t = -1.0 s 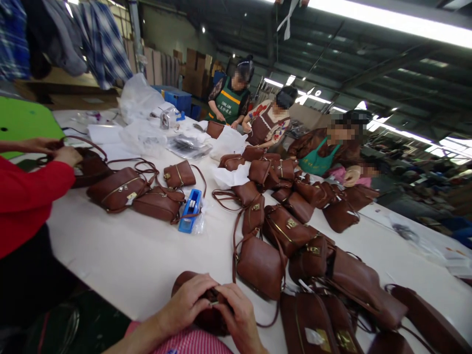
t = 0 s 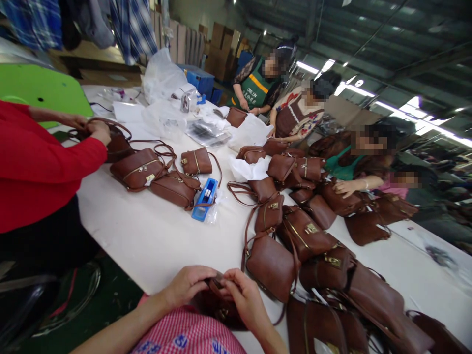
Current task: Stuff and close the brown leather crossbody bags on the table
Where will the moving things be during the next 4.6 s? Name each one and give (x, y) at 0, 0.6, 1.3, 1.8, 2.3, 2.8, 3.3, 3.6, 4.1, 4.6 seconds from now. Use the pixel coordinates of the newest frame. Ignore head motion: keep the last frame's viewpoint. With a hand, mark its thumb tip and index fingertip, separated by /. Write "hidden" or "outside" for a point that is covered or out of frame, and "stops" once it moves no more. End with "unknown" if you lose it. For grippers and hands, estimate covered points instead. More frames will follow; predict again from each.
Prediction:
brown leather bag with gold clasp: (220, 303) (219, 303) (220, 301) (221, 292) (218, 290) (216, 292) (217, 291) (221, 292) (228, 298) (229, 302)
left hand: (213, 285)/(221, 280) (209, 288)/(223, 288) (212, 290)/(213, 294) (215, 275)/(214, 282) (216, 286)/(214, 283) (212, 276)/(214, 280) (208, 269)/(205, 272) (206, 275)/(203, 278) (206, 274)/(199, 276) (214, 290)/(226, 286)
right hand: (226, 283)/(222, 285) (221, 284)/(216, 285) (221, 285)/(216, 286) (223, 281)/(218, 284) (221, 282)/(219, 282) (220, 284)/(218, 281) (218, 288)/(217, 284) (217, 290)/(216, 288) (239, 324)/(247, 287) (250, 341)/(246, 317)

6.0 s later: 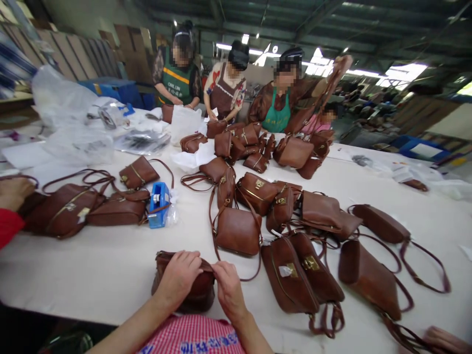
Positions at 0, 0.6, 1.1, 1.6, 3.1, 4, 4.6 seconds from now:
brown leather bag with gold clasp: (189, 285) (184, 297) (203, 286) (196, 284) (178, 286) (175, 286) (153, 295)
left hand: (199, 267)/(202, 266) (206, 274)/(203, 280) unknown
right hand: (217, 273)/(208, 267) (218, 272)/(213, 276) (209, 286)/(209, 282) (201, 301)/(205, 283) (207, 282)/(201, 271) (206, 283)/(198, 267) (163, 284)/(151, 271)

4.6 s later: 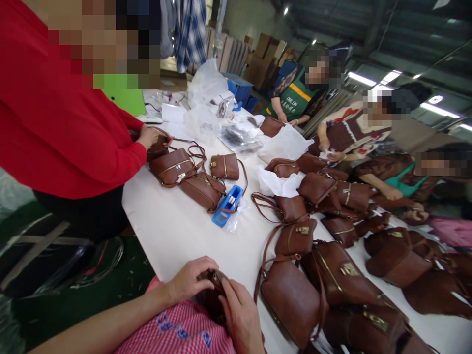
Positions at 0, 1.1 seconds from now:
left hand: (216, 285)/(219, 274) (220, 282)/(219, 288)
right hand: (225, 297)/(222, 276) (224, 285)/(218, 283)

